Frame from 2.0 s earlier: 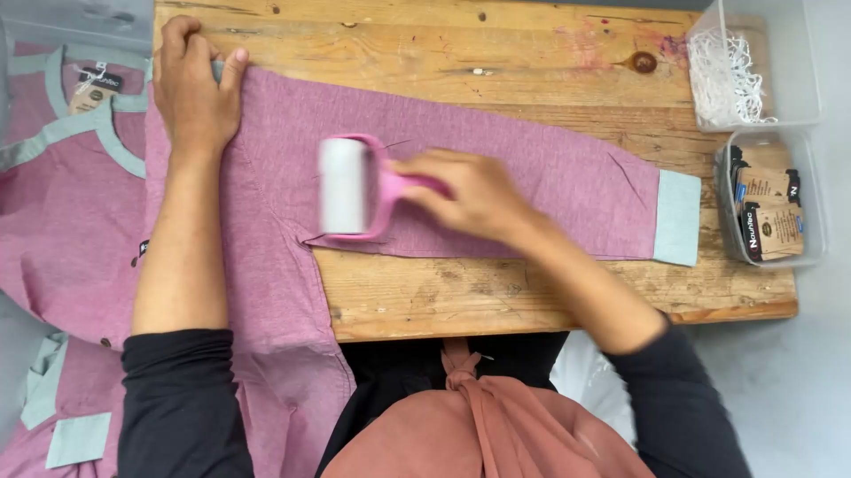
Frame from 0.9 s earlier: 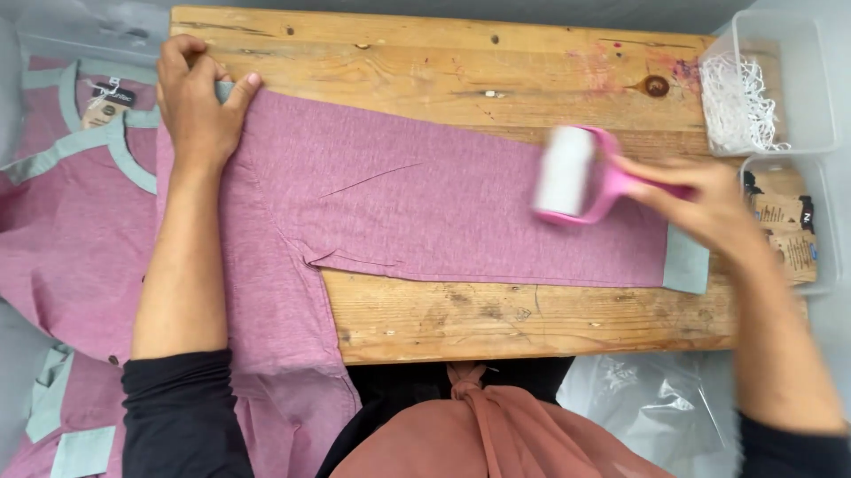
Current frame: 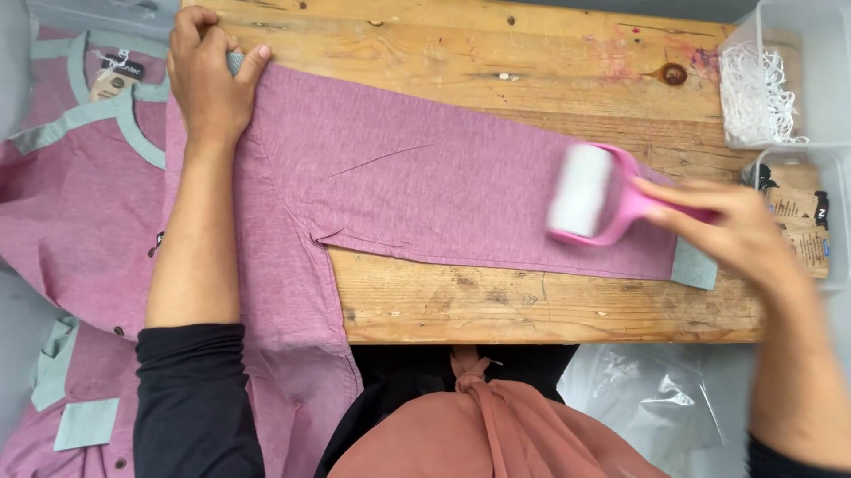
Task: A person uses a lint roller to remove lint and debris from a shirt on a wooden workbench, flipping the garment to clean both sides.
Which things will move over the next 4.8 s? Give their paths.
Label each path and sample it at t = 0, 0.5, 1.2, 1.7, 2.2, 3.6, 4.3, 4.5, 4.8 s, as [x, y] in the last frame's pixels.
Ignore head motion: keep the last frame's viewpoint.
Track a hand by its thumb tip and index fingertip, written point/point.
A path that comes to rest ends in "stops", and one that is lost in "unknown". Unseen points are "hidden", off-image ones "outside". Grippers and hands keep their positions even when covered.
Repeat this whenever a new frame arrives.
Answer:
pink lint roller: [608, 198] [357, 190] [412, 113] [598, 161] [417, 103] [474, 201] [528, 197] [666, 224] [520, 226]
left hand: [267, 51]/[231, 57] [267, 49]/[233, 55] [219, 25]/[227, 36] [260, 44]/[229, 53] [248, 39]/[226, 49] [252, 42]/[227, 52] [248, 38]/[225, 52] [249, 38]/[225, 53] [205, 21]/[217, 35]
right hand: [654, 220]/[644, 186] [387, 198]/[374, 167] [442, 124]/[427, 92] [638, 177]/[628, 143] [441, 97]/[424, 83] [509, 216]/[494, 188] [564, 210]/[549, 182] [720, 242]/[703, 206] [579, 257]/[551, 212]

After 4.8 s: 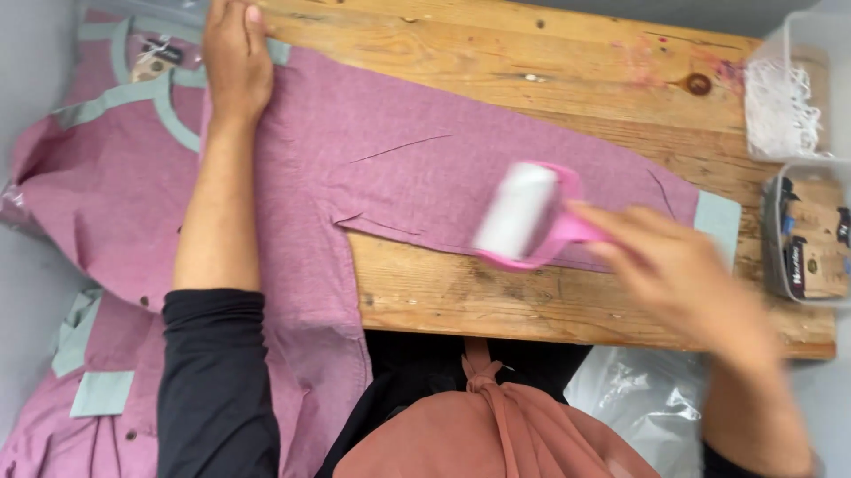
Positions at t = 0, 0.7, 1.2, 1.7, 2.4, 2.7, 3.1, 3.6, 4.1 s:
pink lint roller: [541, 220] [417, 200] [322, 92] [475, 183] [676, 192] [586, 140] [697, 199] [368, 159] [679, 217]
pink shirt with grey trim: [306, 199] [300, 200] [302, 200] [308, 196] [295, 190] [292, 185] [290, 190] [294, 201] [291, 194]
left hand: [249, 8]/[258, 23] outside/[257, 11] outside/[256, 15] [253, 11]/[273, 22] [283, 33]/[266, 33] stops
right hand: [599, 253]/[573, 208] [459, 242]/[445, 201] [352, 116]/[355, 87] [514, 221]/[497, 182] [715, 217]/[698, 184] [604, 159]/[589, 136] [731, 225]/[717, 188] [396, 166]/[378, 146] [734, 242]/[711, 203]

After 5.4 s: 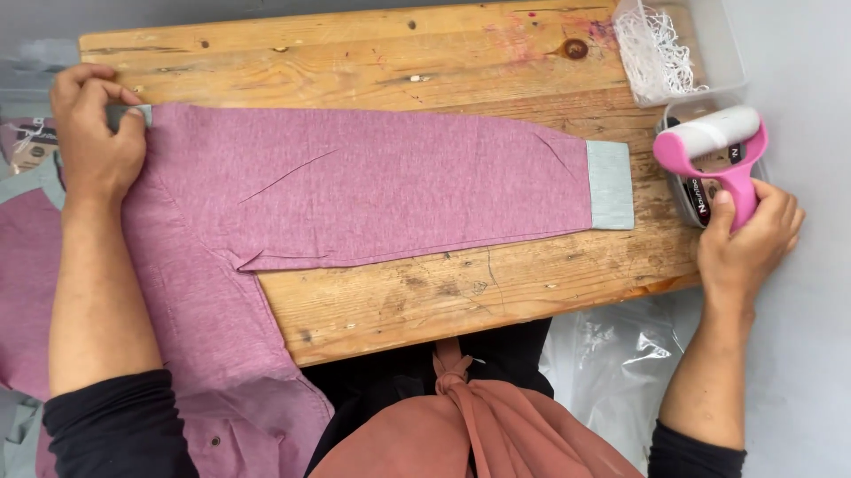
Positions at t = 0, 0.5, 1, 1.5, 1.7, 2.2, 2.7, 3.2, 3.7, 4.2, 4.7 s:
pink lint roller: [718, 153] [711, 164] [711, 164] [711, 164] [711, 164] [711, 164] [711, 164] [711, 164] [709, 158] [323, 159] [307, 195]
pink shirt with grey trim: [213, 250] [202, 325] [338, 299] [409, 368] [323, 370] [497, 319] [516, 205] [528, 196] [522, 211] [517, 185] [499, 209]
left hand: [129, 114]/[131, 107] [258, 247]/[270, 246] [200, 243]/[130, 186] [411, 340]/[440, 321] [515, 387]/[506, 372] [286, 358]/[265, 340] [211, 129]/[171, 153] [217, 141]/[171, 153] [78, 149]/[89, 158] [136, 179]/[104, 187] [118, 144]/[91, 155]
right hand: [725, 191]/[749, 192] [435, 259]/[447, 173] [530, 280]/[529, 257] [577, 395]/[571, 364] [545, 427]/[555, 310] [758, 177]/[741, 196] [529, 72]/[575, 74] [492, 332]/[519, 309] [710, 188]/[734, 210] [372, 184]/[370, 141] [351, 202]/[344, 168]

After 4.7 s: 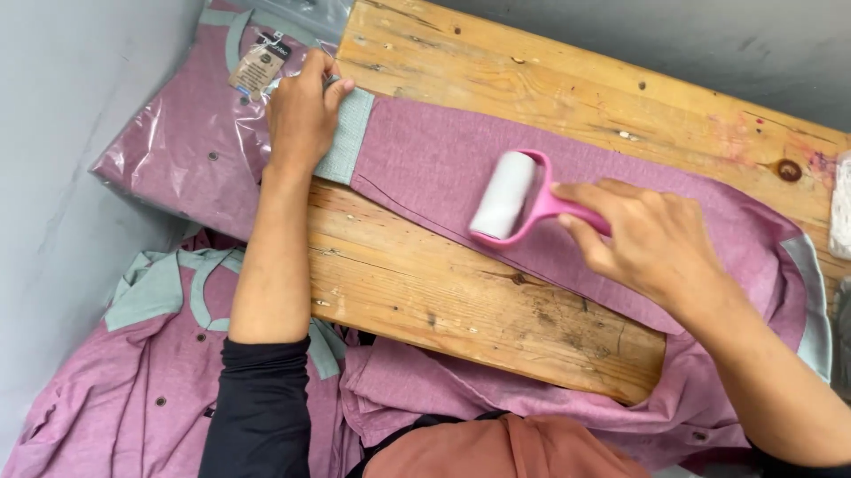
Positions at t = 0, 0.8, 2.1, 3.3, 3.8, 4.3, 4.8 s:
pink lint roller: [527, 200] [664, 267] [575, 147] [718, 298] [574, 222] [459, 189] [650, 251]
pink shirt with grey trim: [665, 285] [670, 304] [652, 291] [643, 281] [662, 298] [659, 281] [661, 297]
left hand: [354, 81]/[332, 82] [353, 82]/[313, 98] [334, 76]/[294, 93] [319, 66]/[313, 77] [322, 65]/[316, 78] [333, 71]/[315, 79] [337, 72]/[316, 76]
right hand: [559, 223]/[558, 189] [700, 298]/[701, 264] [599, 159]/[598, 135] [766, 329]/[753, 291] [606, 247]/[594, 213] [504, 217]/[479, 185] [705, 285]/[677, 245]

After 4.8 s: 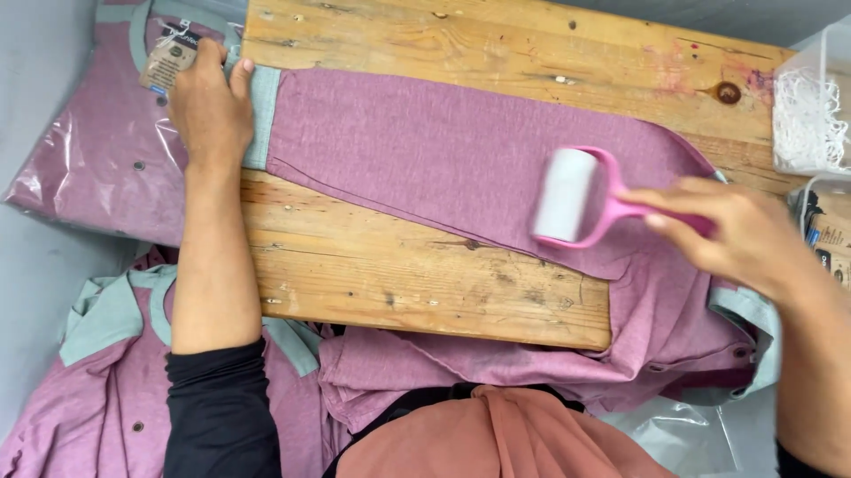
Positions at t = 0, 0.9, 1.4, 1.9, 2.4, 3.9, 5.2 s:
pink lint roller: [592, 200] [514, 248] [501, 109] [583, 206] [583, 210] [706, 193] [550, 118]
pink shirt with grey trim: [618, 246] [616, 240] [625, 238] [620, 234] [617, 237] [591, 255] [610, 249]
left hand: [249, 60]/[226, 67] [239, 63]/[217, 65] [240, 64]/[220, 70] [232, 66]/[214, 71] [232, 67]/[212, 68] [222, 66]/[205, 64] [231, 62]/[216, 74]
right hand: [650, 226]/[620, 191] [546, 316]/[534, 254] [510, 171]/[516, 116] [600, 270]/[599, 215] [586, 282]/[598, 224] [753, 248]/[734, 203] [598, 133]/[568, 113]

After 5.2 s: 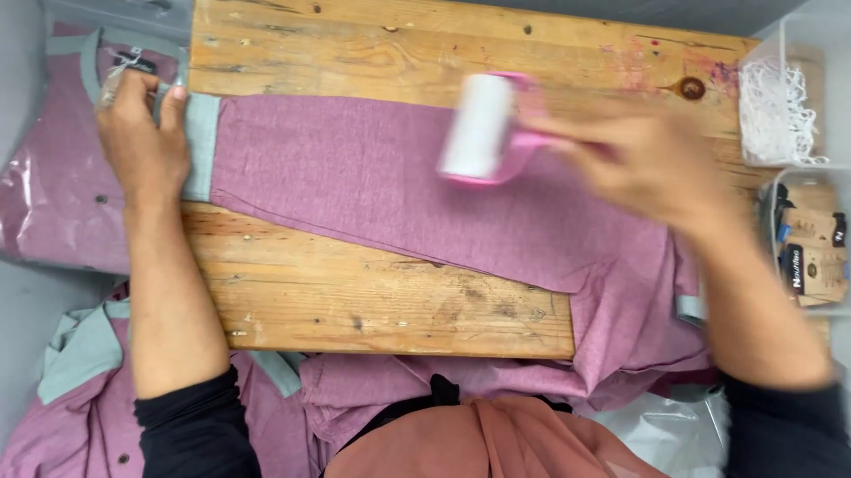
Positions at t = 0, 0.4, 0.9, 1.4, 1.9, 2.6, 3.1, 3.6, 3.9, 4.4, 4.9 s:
pink lint roller: [503, 131] [344, 138] [581, 172] [401, 202] [530, 231] [459, 203] [436, 216] [314, 114] [378, 117] [701, 181] outside
pink shirt with grey trim: [585, 252] [577, 253] [577, 253] [592, 235] [581, 261] [575, 265] [585, 247] [587, 240] [567, 249] [570, 257] [524, 301]
left hand: [181, 88]/[165, 102] [183, 87]/[169, 99] [183, 87]/[167, 100] [182, 84]/[167, 103] [181, 84]/[162, 99] [182, 84]/[165, 98] [187, 86]/[165, 101] [185, 86]/[169, 101] [182, 82]/[163, 99] [171, 82]/[154, 94] [263, 101]/[248, 62]
right hand: [552, 145]/[521, 126] [378, 149]/[358, 131] [642, 204]/[610, 162] [453, 222]/[417, 199] [581, 251]/[548, 229] [521, 228]/[480, 197] [490, 240]/[458, 210] [350, 130]/[325, 113] [423, 130]/[402, 113] [762, 207]/[740, 167] outside

